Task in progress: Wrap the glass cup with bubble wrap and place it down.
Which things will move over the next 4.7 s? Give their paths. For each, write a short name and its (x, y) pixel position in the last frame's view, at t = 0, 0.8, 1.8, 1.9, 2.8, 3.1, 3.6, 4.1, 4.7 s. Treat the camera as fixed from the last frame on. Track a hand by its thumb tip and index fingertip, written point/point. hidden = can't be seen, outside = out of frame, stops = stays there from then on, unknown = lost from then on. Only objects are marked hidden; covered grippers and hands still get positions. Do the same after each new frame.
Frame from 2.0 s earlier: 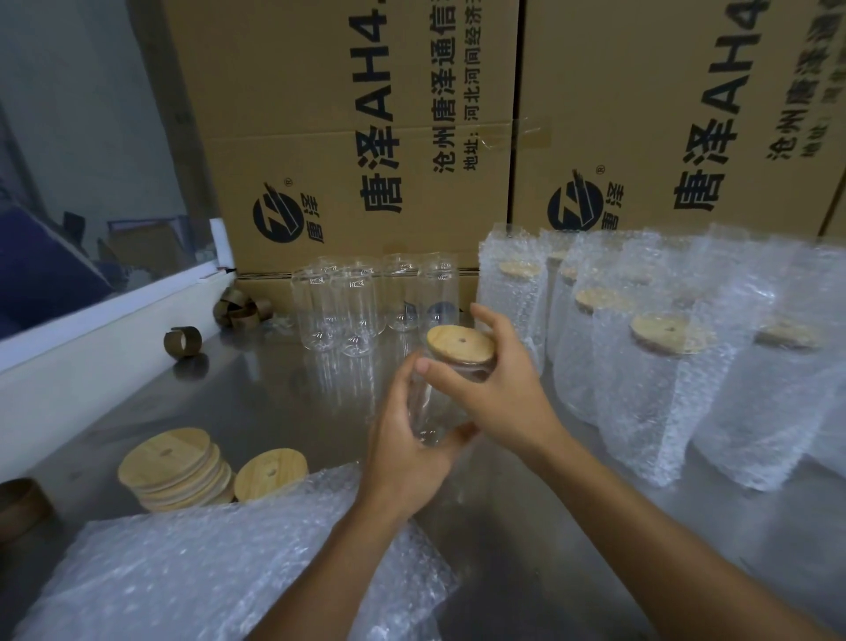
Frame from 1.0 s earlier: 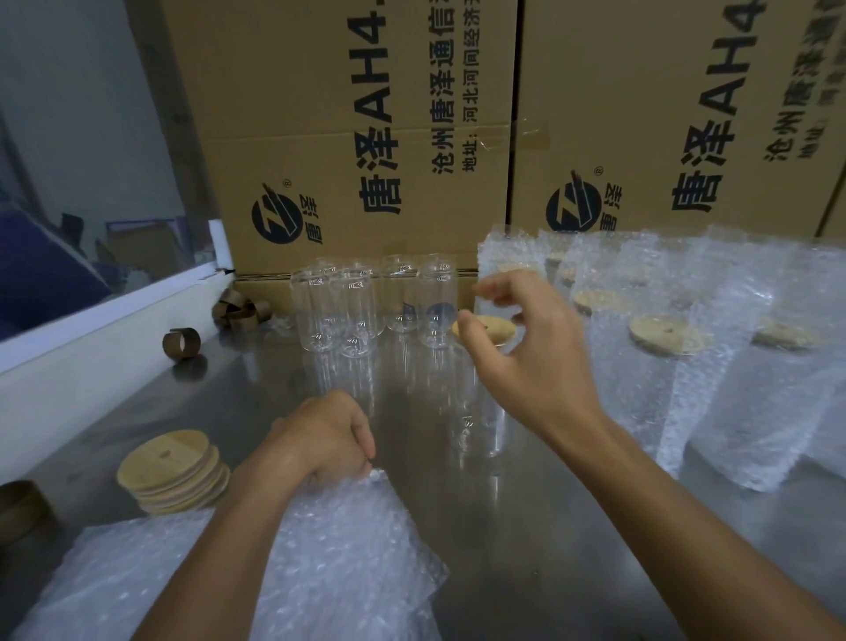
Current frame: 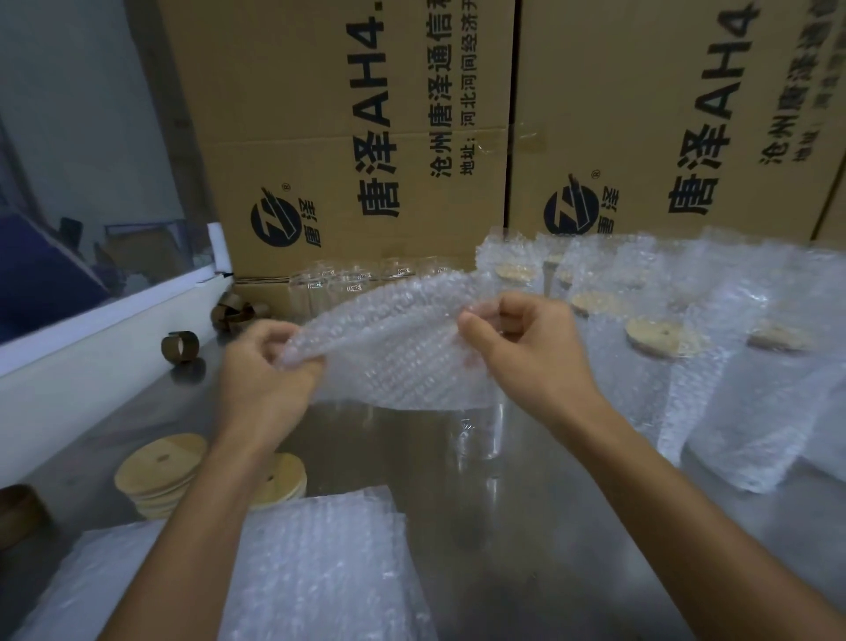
clear glass cup: (478, 412) (478, 412) (478, 412) (478, 412) (478, 412) (478, 412) (478, 412) (478, 412) (484, 391)
bubble wrap pouch: (394, 346) (387, 401) (368, 425) (369, 422) (390, 406) (406, 409) (398, 406) (398, 406) (398, 418)
left hand: (324, 350)/(305, 331) (348, 365)/(338, 364) (416, 415)/(412, 438) (405, 409)/(405, 429) (404, 399)/(391, 395) (409, 395)/(405, 388) (387, 386)/(385, 386) (358, 386)/(371, 378) (408, 407)/(378, 396)
right hand: (462, 315)/(461, 329) (417, 400)/(427, 383) (397, 439)/(420, 443) (398, 424)/(415, 426) (400, 392)/(407, 403) (418, 396)/(414, 420) (418, 390)/(426, 417) (483, 315)/(510, 301) (450, 409)/(496, 365)

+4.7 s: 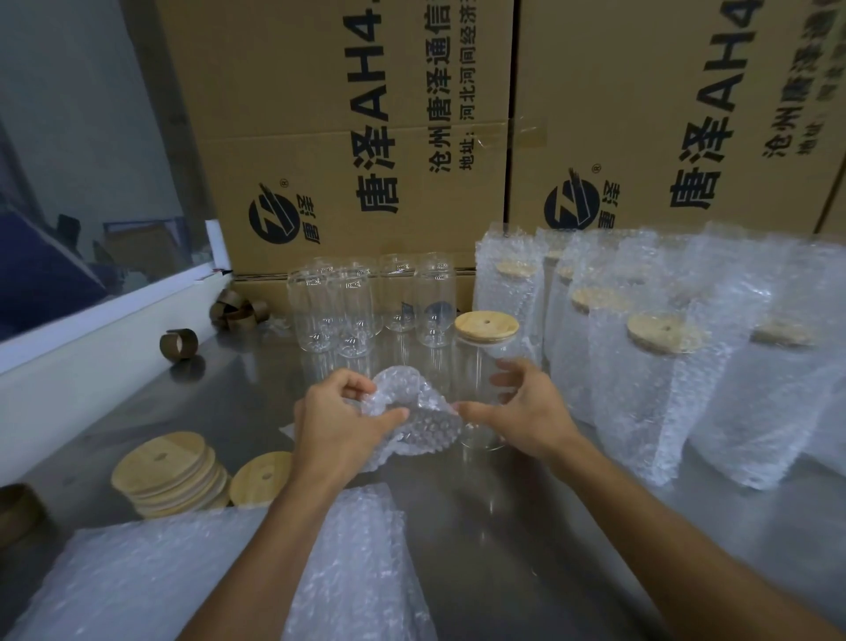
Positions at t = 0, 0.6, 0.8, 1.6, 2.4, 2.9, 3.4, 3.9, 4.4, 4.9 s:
clear glass cup: (484, 389) (443, 322) (419, 352) (435, 363) (417, 399) (411, 406) (415, 415) (376, 392) (457, 379) (408, 388)
round wooden lid: (486, 325) (507, 267) (474, 274) (477, 294) (425, 354) (418, 346) (406, 351) (339, 335) (455, 309) (392, 320)
bubble wrap pouch: (397, 416) (385, 420) (363, 427) (381, 423) (405, 432) (408, 413) (418, 407) (372, 378) (454, 380) (408, 372)
left hand: (407, 405)/(376, 394) (355, 374)/(354, 388) (352, 370)/(349, 379) (360, 362)/(366, 388) (370, 384)/(376, 402) (366, 330)/(372, 342) (480, 400)/(395, 316) (373, 319)/(334, 318) (454, 354)/(407, 310) (439, 373)/(399, 325)
right hand: (450, 407)/(495, 362) (451, 307)/(426, 338) (412, 349)/(402, 366) (403, 390)/(430, 337) (453, 403)/(448, 360) (453, 350)/(461, 308) (458, 334)/(467, 282) (387, 452)/(396, 353) (433, 339)/(460, 283) (423, 345)/(413, 311)

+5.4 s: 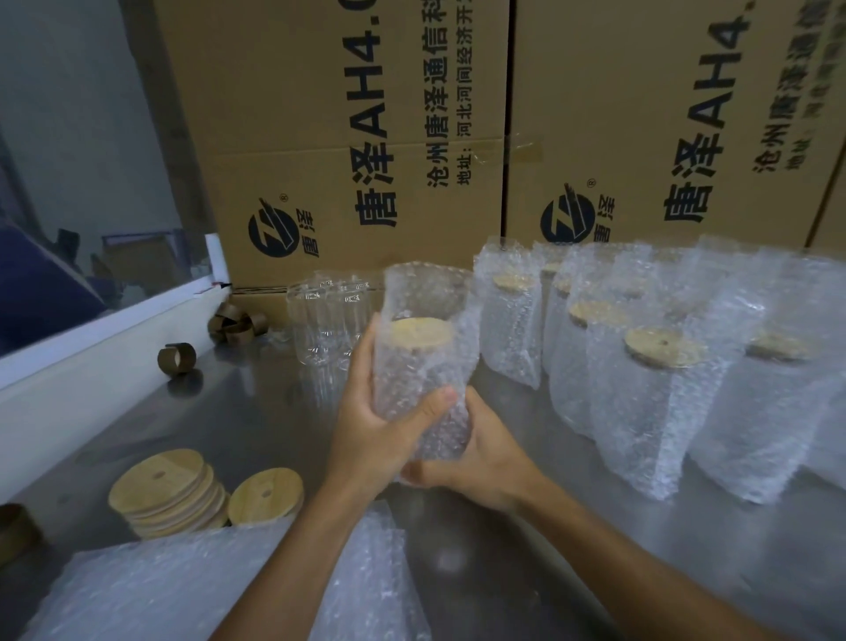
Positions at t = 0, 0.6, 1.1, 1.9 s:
clear glass cup: (424, 399) (498, 372) (507, 350) (515, 349)
round wooden lid: (422, 333) (498, 317) (510, 299) (516, 298)
bubble wrap pouch: (426, 377) (498, 356) (508, 338) (515, 334)
left hand: (460, 392)/(387, 312) (413, 435)/(406, 437) (416, 443)/(412, 448) (419, 445)/(414, 450)
right hand: (398, 472)/(425, 391) (467, 407)/(515, 373) (482, 376)/(541, 355) (489, 412)/(552, 371)

